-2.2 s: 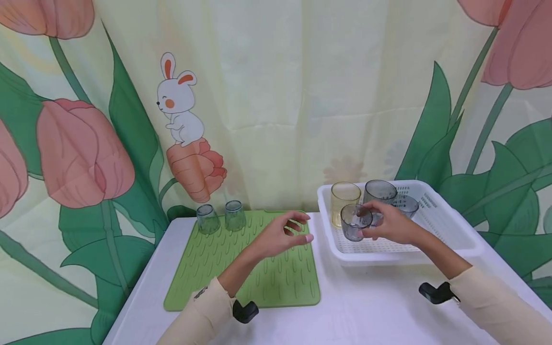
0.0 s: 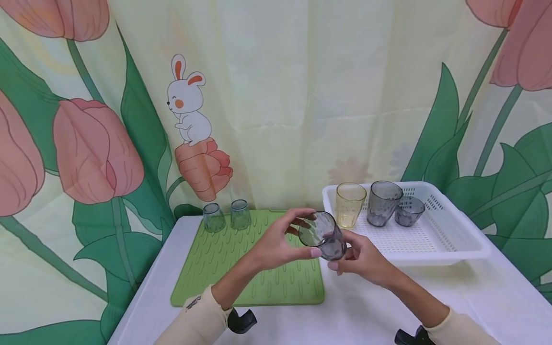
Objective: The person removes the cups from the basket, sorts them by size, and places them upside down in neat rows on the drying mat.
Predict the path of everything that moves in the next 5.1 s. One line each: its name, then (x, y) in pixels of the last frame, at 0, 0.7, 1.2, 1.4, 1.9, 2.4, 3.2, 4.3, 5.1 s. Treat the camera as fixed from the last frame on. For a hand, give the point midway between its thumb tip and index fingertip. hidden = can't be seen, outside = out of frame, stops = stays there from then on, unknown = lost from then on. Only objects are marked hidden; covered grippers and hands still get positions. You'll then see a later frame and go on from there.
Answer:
small dark gray glass: (323, 236) (324, 240) (315, 241) (310, 243) (295, 241) (284, 230) (269, 221) (268, 215) (266, 213)
left hand: (320, 233) (313, 240) (308, 244) (303, 246) (290, 247) (271, 252) (244, 272) (222, 287) (223, 289)
right hand: (331, 252) (340, 242) (333, 237) (327, 236) (309, 232) (295, 220) (273, 212) (270, 208) (268, 206)

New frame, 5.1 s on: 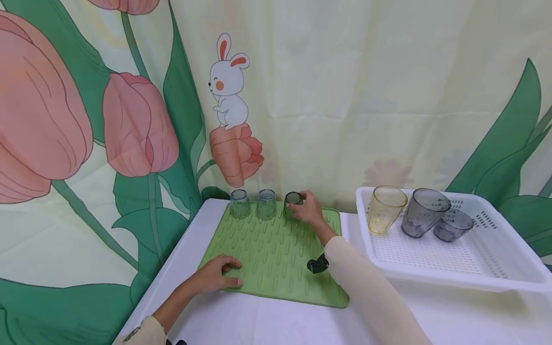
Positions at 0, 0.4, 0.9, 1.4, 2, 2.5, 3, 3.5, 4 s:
left hand: (244, 276) (245, 277) (244, 277) (245, 277) (245, 277) (245, 277) (257, 265) (282, 256) (300, 245)
right hand: (296, 199) (295, 199) (295, 199) (297, 195) (300, 200) (323, 215) (369, 232) (403, 238) (451, 226)

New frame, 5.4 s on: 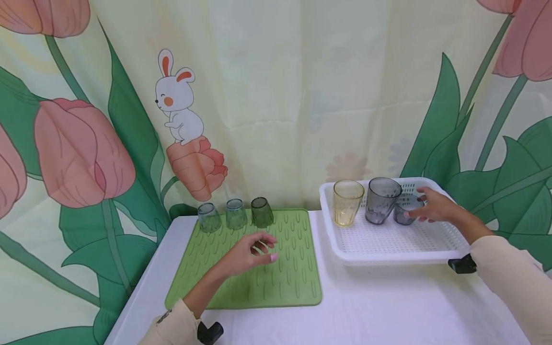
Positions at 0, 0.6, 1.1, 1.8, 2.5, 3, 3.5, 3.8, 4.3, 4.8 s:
small gray glass: (407, 210) (407, 215) (410, 216) (408, 216) (342, 254) (322, 264) (313, 266) (316, 265) (312, 266) (317, 272)
left hand: (280, 251) (286, 252) (291, 251) (296, 250) (314, 255) (320, 267) (314, 267) (316, 266) (311, 266) (304, 270)
right hand: (416, 203) (416, 212) (416, 213) (419, 213) (349, 255) (328, 266) (325, 269) (314, 280) (313, 284) (327, 280)

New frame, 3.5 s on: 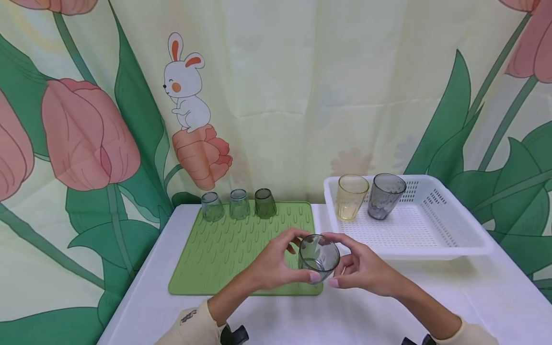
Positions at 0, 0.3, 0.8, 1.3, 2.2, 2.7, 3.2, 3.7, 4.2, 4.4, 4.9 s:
small gray glass: (318, 257) (321, 256) (317, 257) (322, 263) (309, 258) (293, 232) (287, 213) (287, 207) (290, 205) stops
left hand: (319, 257) (321, 257) (317, 257) (310, 260) (302, 264) (277, 256) (250, 260) (231, 265) (213, 270) (205, 272) (197, 276)
right hand: (329, 260) (318, 271) (317, 274) (331, 271) (321, 253) (301, 227) (291, 205) (290, 199) (293, 198) stops

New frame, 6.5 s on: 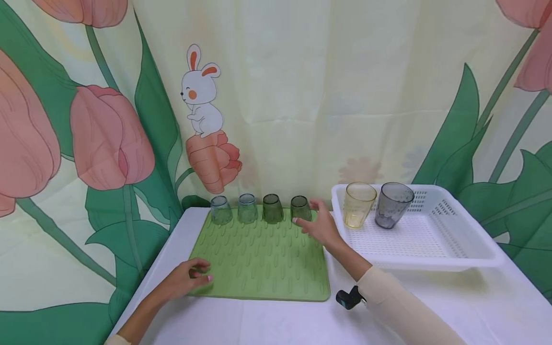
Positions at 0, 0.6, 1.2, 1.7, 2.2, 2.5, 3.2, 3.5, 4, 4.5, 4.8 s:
tall gray glass: (392, 205) (392, 205) (392, 205) (392, 205) (393, 205) (392, 206) (394, 209) (400, 214) (407, 208) (389, 227) (364, 249)
left hand: (213, 274) (247, 262) (276, 250) (284, 247) (290, 244) (292, 243) (295, 241) (295, 242) (297, 243) (304, 242) (317, 248)
right hand: (305, 210) (321, 235) (367, 226) (414, 195) (412, 195) (406, 198) (399, 201) (408, 203) (420, 198) (400, 222) (371, 245)

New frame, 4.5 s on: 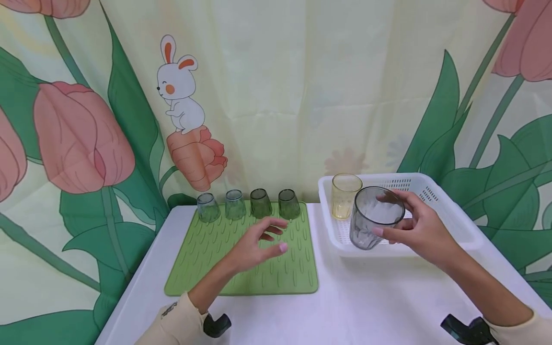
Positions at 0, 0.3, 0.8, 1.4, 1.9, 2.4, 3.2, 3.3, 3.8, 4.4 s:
tall gray glass: (374, 217) (350, 241) (322, 266) (315, 273) (318, 264) (312, 261) (319, 260) (317, 260) (308, 259) (290, 256)
left hand: (291, 236) (303, 242) (319, 259) (319, 261) (317, 252) (303, 252) (292, 262) (293, 265) (291, 272) (279, 270)
right hand: (384, 211) (356, 236) (328, 264) (325, 272) (309, 286) (324, 281) (344, 259) (343, 256) (327, 246) (303, 240)

